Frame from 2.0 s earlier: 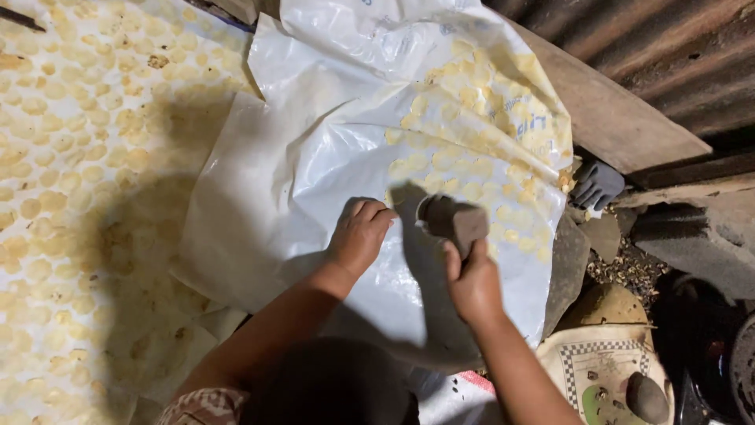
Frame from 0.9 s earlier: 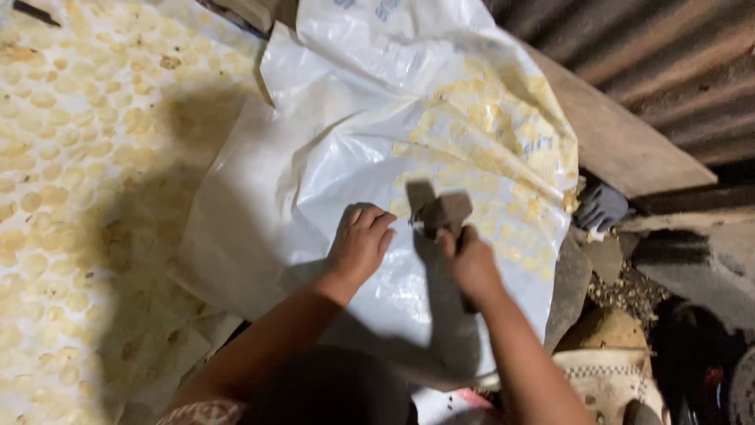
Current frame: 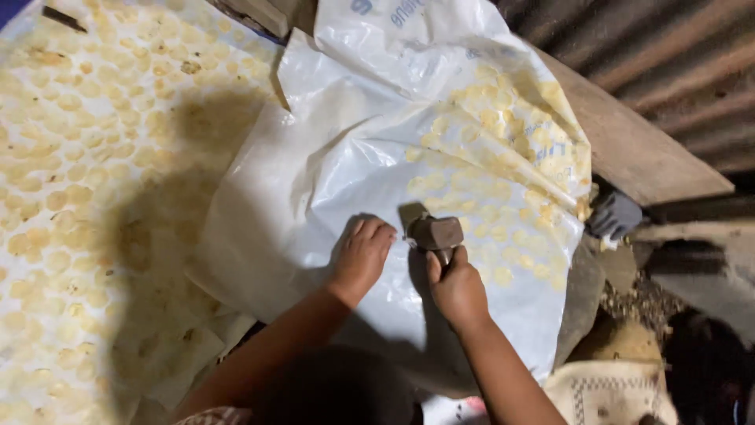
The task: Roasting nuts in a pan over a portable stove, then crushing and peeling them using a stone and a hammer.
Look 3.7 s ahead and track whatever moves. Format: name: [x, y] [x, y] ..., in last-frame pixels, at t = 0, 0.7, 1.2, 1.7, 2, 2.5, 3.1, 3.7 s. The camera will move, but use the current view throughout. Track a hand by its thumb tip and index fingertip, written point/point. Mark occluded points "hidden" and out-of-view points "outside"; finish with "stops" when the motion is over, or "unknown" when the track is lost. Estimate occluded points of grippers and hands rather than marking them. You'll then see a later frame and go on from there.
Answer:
metal hammer with brown handle: [441, 243] [460, 224] [421, 234] [421, 263] [439, 245] [432, 244] [475, 300] [473, 292]
left hand: [394, 238]/[393, 230] [393, 241]/[392, 235] [356, 245]/[371, 226] [380, 240]/[385, 220] [374, 239]/[377, 221] [369, 244]/[379, 224] [259, 157]/[232, 139] [208, 105]/[211, 115]
right hand: [434, 247]/[453, 246] [445, 242]/[456, 248] [416, 246]/[431, 248] [422, 270]/[441, 263] [428, 260]/[446, 262] [420, 256]/[438, 259] [473, 302]/[484, 312] [587, 244]/[585, 245]

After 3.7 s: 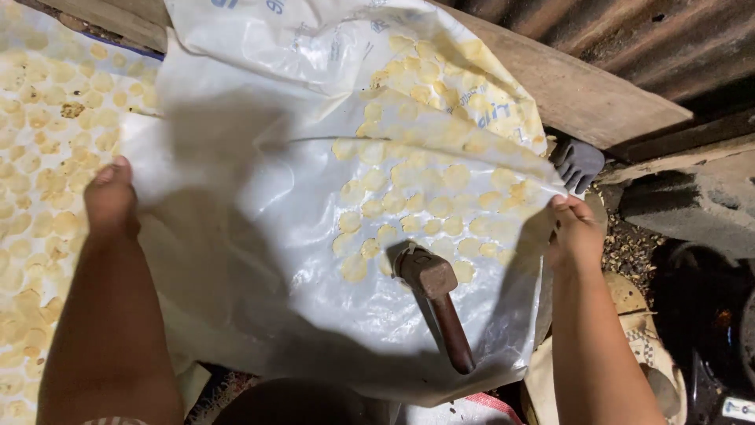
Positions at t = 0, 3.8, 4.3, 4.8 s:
white plastic sheet with blue lettering: [348, 195] [594, 257] stops
right hand: [559, 199]/[558, 199] outside outside outside

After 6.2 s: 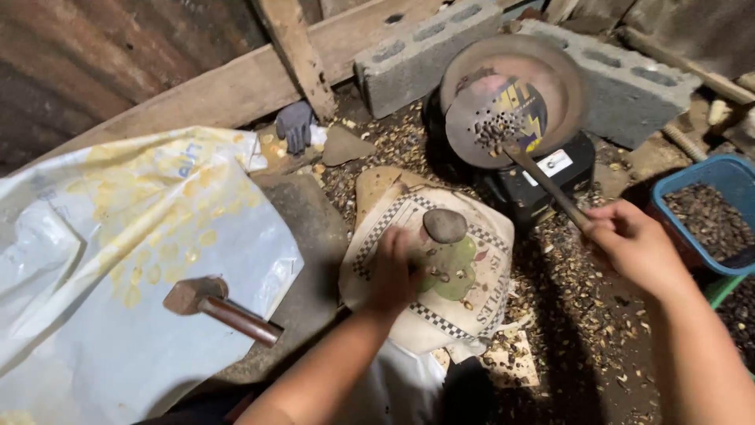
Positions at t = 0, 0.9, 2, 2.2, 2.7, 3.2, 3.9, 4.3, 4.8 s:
perforated skimmer with wooden handle: [519, 156] [559, 135] [516, 142] stops
smooth round grey stone: [445, 224] [445, 224] [435, 233] [465, 230] [441, 245] [434, 275] [409, 254] [413, 256] [415, 236]
left hand: [430, 281]/[421, 247] [425, 273]/[424, 258] [401, 268]/[400, 258] [415, 278]/[409, 262] [403, 270]/[403, 260] [403, 272]/[401, 260] [392, 271]/[390, 256] [395, 261]/[392, 255] [383, 269]/[381, 253]
right hand: [590, 228]/[589, 222] [590, 174]/[593, 173] [437, 248]/[427, 220] [463, 226]/[463, 217] [438, 250]/[447, 227] [430, 291]/[431, 262] [407, 266]/[410, 237] [411, 269]/[416, 243] [415, 246]/[421, 220]

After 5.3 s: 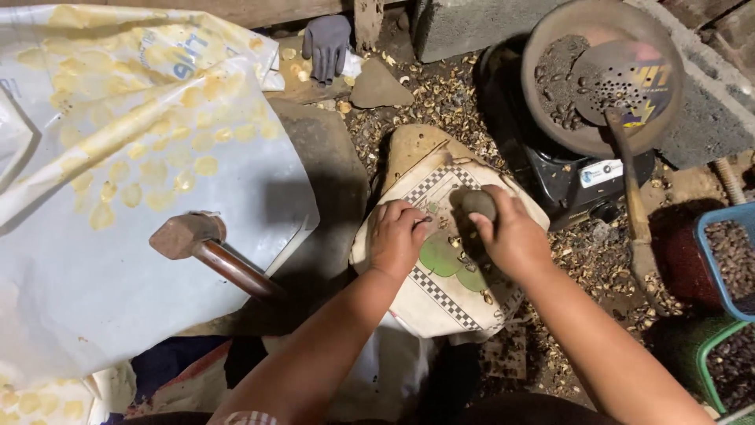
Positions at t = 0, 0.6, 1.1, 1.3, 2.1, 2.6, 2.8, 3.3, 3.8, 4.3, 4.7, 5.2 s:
smooth round grey stone: [477, 207] [449, 202] [444, 212] [441, 212] [431, 208] [412, 215] [425, 208] [469, 203] [451, 200] [463, 205] [450, 212] [482, 188]
left hand: [423, 227]/[422, 215] [416, 232]/[419, 215] [423, 230]/[419, 218] [413, 231]/[411, 212] [406, 238]/[403, 228] [407, 236]/[396, 215] [399, 240]/[399, 226] [427, 215]/[428, 191] [435, 243]/[411, 195] [440, 248]/[414, 199] [437, 249]/[415, 197] [425, 236]/[414, 200]
right hand: [474, 215]/[488, 189] [444, 212]/[453, 184] [446, 229]/[453, 201] [437, 227]/[441, 199] [428, 216]/[438, 187] [417, 225]/[424, 196] [420, 220]/[429, 194] [466, 216]/[476, 191] [448, 216]/[456, 185] [457, 217]/[469, 189] [449, 228]/[451, 201] [453, 229]/[435, 209]

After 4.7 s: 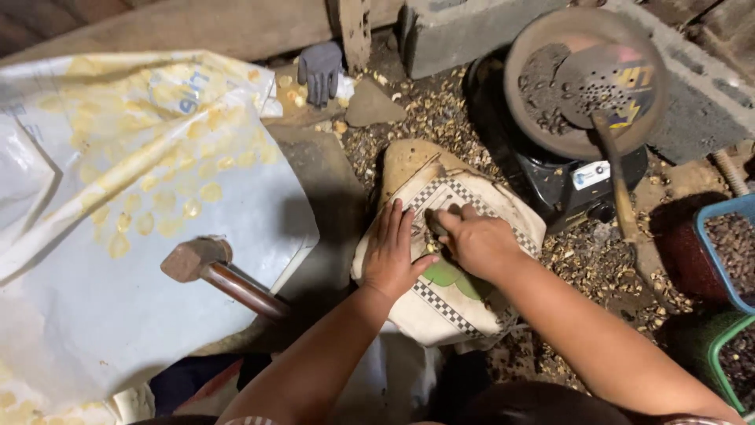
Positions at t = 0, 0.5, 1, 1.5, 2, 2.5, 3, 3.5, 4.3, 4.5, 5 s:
smooth round grey stone: [444, 221] [469, 192] stops
handful of roasted nuts: [448, 247] [448, 247] [448, 247] [448, 247] [448, 247] [448, 247] [395, 232] [401, 234] [408, 235] [380, 244] [285, 248]
left hand: [434, 258]/[409, 209] [422, 246]/[407, 212] [452, 273]/[456, 271] [436, 252]/[444, 245] [431, 259]/[442, 248] [436, 256]/[432, 260] [405, 216]/[420, 211] [407, 222]/[411, 215] [417, 229]/[421, 229] [383, 218]/[389, 231] [410, 249]/[424, 248]
right hand: [443, 236]/[444, 210] [449, 237]/[430, 219] [458, 265]/[457, 279] [476, 238]/[481, 235] [484, 245]/[485, 240] [459, 267]/[461, 258] [493, 234]/[497, 224] [452, 232]/[452, 229] [461, 284]/[458, 274] [440, 272]/[444, 266] [414, 276]/[413, 250]

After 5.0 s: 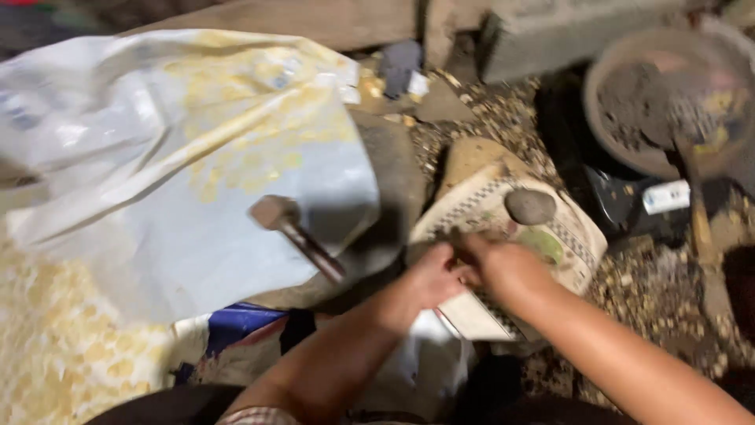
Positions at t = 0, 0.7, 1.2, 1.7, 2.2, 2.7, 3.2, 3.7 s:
metal hammer with brown handle: [295, 234] [294, 214] [317, 154] [297, 162] [295, 178] [264, 196] [280, 193] [251, 196]
handful of roasted nuts: [332, 224] [209, 217] hidden hidden hidden hidden hidden hidden
left hand: [457, 248]/[471, 250] [227, 198]/[236, 195] [283, 185]/[283, 182] [252, 213]/[238, 195] [252, 208]/[249, 203] [259, 220]/[252, 208] [241, 216]/[236, 211] [230, 211]/[227, 208]
right hand: [464, 268]/[466, 243] [291, 228]/[308, 212] [316, 178]/[333, 172] [298, 172]/[319, 163] [295, 192]/[316, 177] [270, 201]/[283, 186] [286, 199]/[306, 185] [259, 203]/[271, 185]

